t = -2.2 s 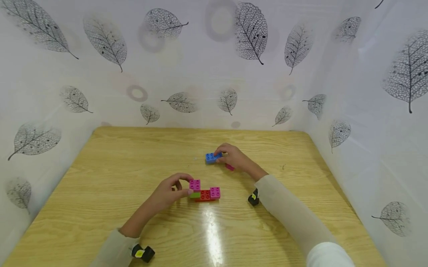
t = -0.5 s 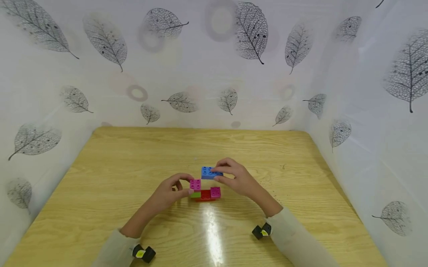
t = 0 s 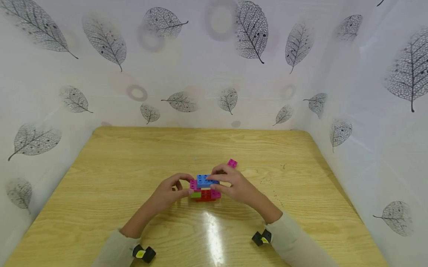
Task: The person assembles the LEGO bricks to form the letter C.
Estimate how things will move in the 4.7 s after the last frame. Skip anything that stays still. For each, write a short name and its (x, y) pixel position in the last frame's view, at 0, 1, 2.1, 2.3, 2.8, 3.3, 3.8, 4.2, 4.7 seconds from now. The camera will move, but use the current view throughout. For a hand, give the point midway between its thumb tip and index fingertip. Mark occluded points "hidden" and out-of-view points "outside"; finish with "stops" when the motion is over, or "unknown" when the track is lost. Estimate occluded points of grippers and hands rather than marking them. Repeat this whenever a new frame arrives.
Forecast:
right hand: (209, 185) (207, 187) (208, 188) (208, 187) (209, 184) (224, 176) (238, 167) (236, 164) (233, 165)

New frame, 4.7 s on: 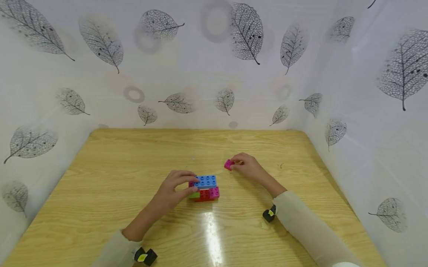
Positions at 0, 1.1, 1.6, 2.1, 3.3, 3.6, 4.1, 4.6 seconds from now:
small magenta LEGO brick: (229, 165) (227, 167) (222, 174) (219, 183) stops
right hand: (230, 165) (225, 168) (221, 176) (219, 189) stops

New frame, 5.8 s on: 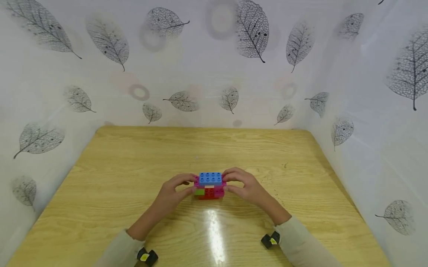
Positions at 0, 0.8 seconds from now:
blue 2x4 LEGO brick: (210, 179) (210, 160)
small magenta LEGO brick: (222, 184) (219, 164)
red, green and pink LEGO assembly: (207, 192) (207, 183)
left hand: (197, 185) (198, 164)
right hand: (223, 186) (220, 166)

